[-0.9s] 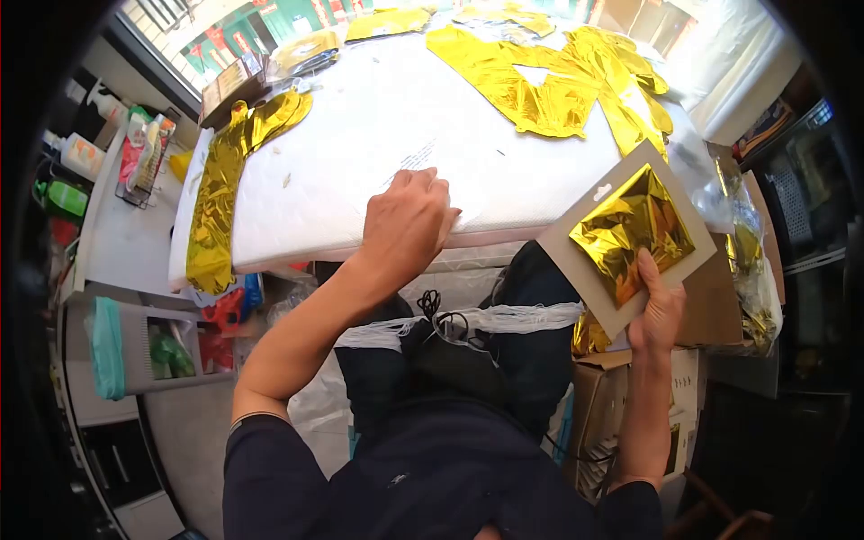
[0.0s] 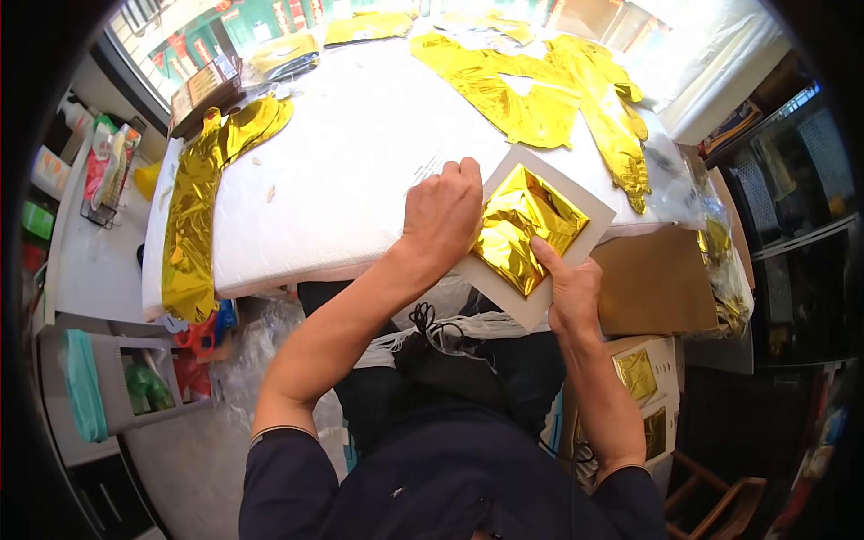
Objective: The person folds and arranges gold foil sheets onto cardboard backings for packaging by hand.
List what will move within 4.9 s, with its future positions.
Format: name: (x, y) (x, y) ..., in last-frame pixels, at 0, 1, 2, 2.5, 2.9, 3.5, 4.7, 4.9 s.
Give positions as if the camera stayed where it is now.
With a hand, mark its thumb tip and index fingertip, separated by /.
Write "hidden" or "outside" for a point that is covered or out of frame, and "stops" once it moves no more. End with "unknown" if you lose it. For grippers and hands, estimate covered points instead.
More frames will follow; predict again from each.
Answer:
cardboard backing with folded gold foil: (527, 232) (527, 231) (516, 244) (500, 232) (486, 224) (477, 223) (485, 206) (486, 206)
clear plastic packaging bag: (439, 182) (455, 185) (466, 197) (471, 204) (479, 212) (474, 217) (484, 204) (485, 204)
left hand: (465, 196)/(460, 188) (481, 204)/(480, 199) (492, 223)/(489, 219) (482, 230)/(484, 219) (489, 228)/(491, 218) (483, 220)/(491, 210) (502, 245)/(499, 228) (499, 240)/(498, 228)
right hand: (537, 241)/(542, 226) (530, 235)/(533, 224) (529, 273)/(523, 286) (512, 260)/(502, 272) (505, 259)/(496, 268) (515, 263)/(501, 254) (506, 249)/(489, 242) (506, 245)/(488, 240)

